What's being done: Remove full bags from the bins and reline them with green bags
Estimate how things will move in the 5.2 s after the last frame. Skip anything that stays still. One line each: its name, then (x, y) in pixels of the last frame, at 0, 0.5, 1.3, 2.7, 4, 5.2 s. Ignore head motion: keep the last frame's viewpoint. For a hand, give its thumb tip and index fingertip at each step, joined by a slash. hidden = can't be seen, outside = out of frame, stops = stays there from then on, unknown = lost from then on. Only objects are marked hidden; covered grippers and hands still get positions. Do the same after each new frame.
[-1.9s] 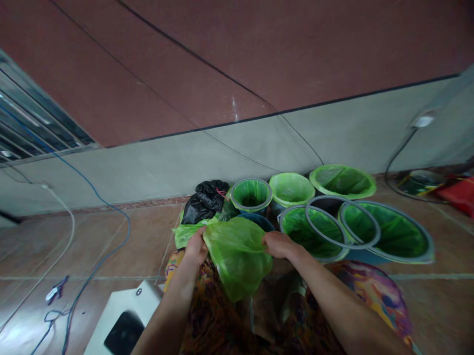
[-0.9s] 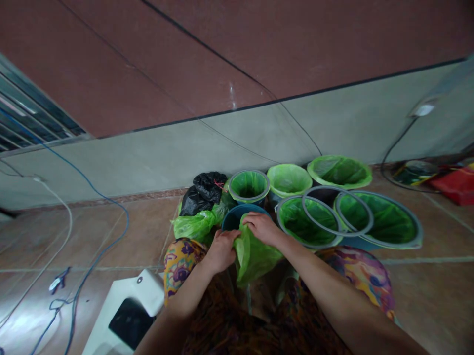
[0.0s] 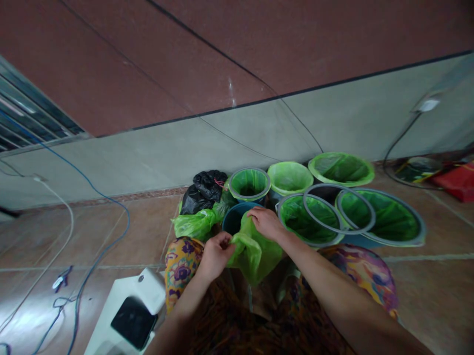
green plastic bin bag: (256, 252) (248, 245) (246, 244) (221, 242) (234, 232) (236, 231)
left hand: (234, 246)/(233, 247) (216, 227)/(211, 230) (219, 226)/(219, 226) (176, 218)/(181, 230) (174, 237)/(172, 233) (216, 175)/(216, 177)
right hand: (253, 217)/(246, 219) (256, 212)/(250, 213) (254, 213)/(250, 214) (250, 216)/(248, 213) (287, 181)/(287, 186) (263, 208)/(260, 210)

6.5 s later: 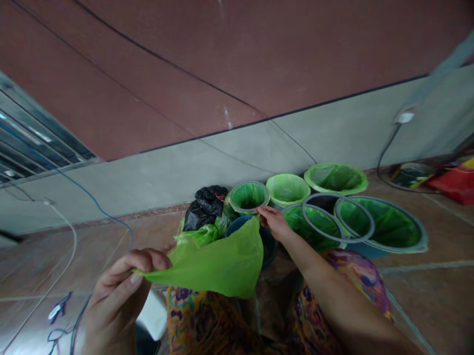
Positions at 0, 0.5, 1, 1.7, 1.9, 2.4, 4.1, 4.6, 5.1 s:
green plastic bin bag: (222, 264) (217, 276) (223, 272) (247, 246) (259, 255) (243, 257) (275, 246) (266, 230) (261, 237)
dark blue plastic bin: (261, 237) (261, 237) (261, 237) hidden hidden hidden (250, 236) (249, 245) (249, 254)
left hand: (141, 274)/(148, 271) (126, 260)/(130, 256) (129, 248)/(130, 247) (162, 235)/(159, 232) (235, 219)/(228, 200) (229, 209)/(229, 215) (251, 274)/(250, 248) unknown
right hand: (257, 207)/(256, 211) (257, 222)/(257, 228) (268, 250)/(267, 249) (283, 197)/(284, 202) (260, 210)/(260, 213) (251, 244)/(246, 238) (287, 206)/(289, 209) (280, 213)/(285, 219) (266, 221)/(269, 225)

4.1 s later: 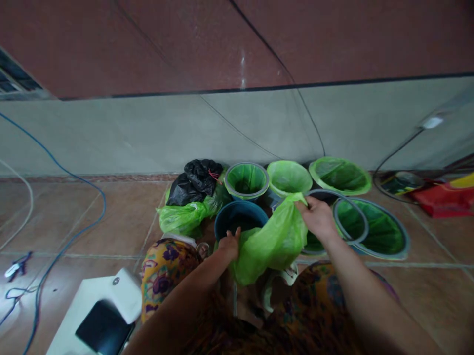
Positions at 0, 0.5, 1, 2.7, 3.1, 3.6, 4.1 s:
green plastic bin bag: (273, 242) (266, 223) (258, 229) (234, 228) (239, 232) (239, 233) (243, 230)
dark blue plastic bin: (241, 222) (238, 230) (235, 238) (245, 238) stops
right hand: (296, 202)/(295, 204) (287, 208)/(289, 215) (267, 213)/(268, 217) (266, 216)/(263, 217) (261, 218)/(257, 213) (250, 215)/(248, 216) (255, 202)/(255, 205)

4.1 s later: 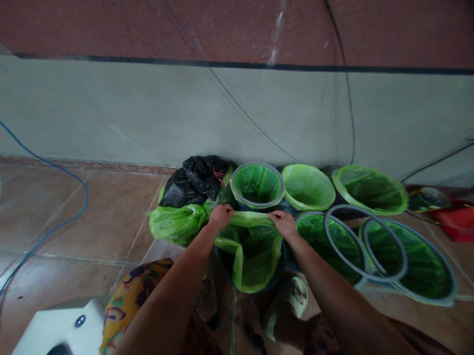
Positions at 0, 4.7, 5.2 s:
right hand: (268, 214)/(267, 217) (264, 277)/(263, 271) (255, 294)/(249, 279)

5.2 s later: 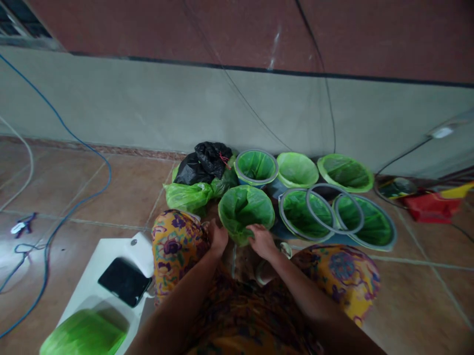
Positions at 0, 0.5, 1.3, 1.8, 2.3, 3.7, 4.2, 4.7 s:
left hand: (225, 228)/(227, 221) (230, 233)/(234, 232) (227, 225)/(234, 218) (228, 237)/(234, 234) (228, 236)/(231, 236) (220, 225)/(225, 221) (239, 246)/(243, 241) (231, 243)/(233, 242)
right hand: (251, 237)/(247, 229) (250, 239)/(248, 238) (248, 240)/(245, 243) (259, 240)/(252, 234) (257, 235)/(258, 239) (246, 243)/(242, 243) (273, 240)/(269, 237) (264, 237)/(261, 237)

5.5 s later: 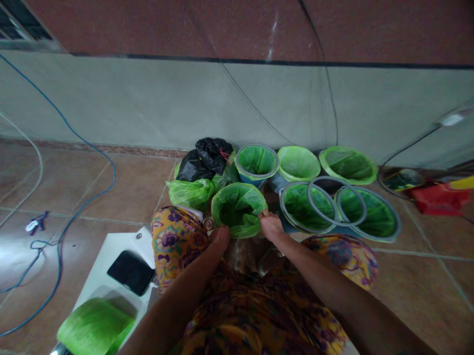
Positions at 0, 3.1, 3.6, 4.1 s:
right hand: (264, 223)/(261, 221) (239, 238)/(234, 232) (268, 232)/(265, 233) (270, 227)/(269, 229)

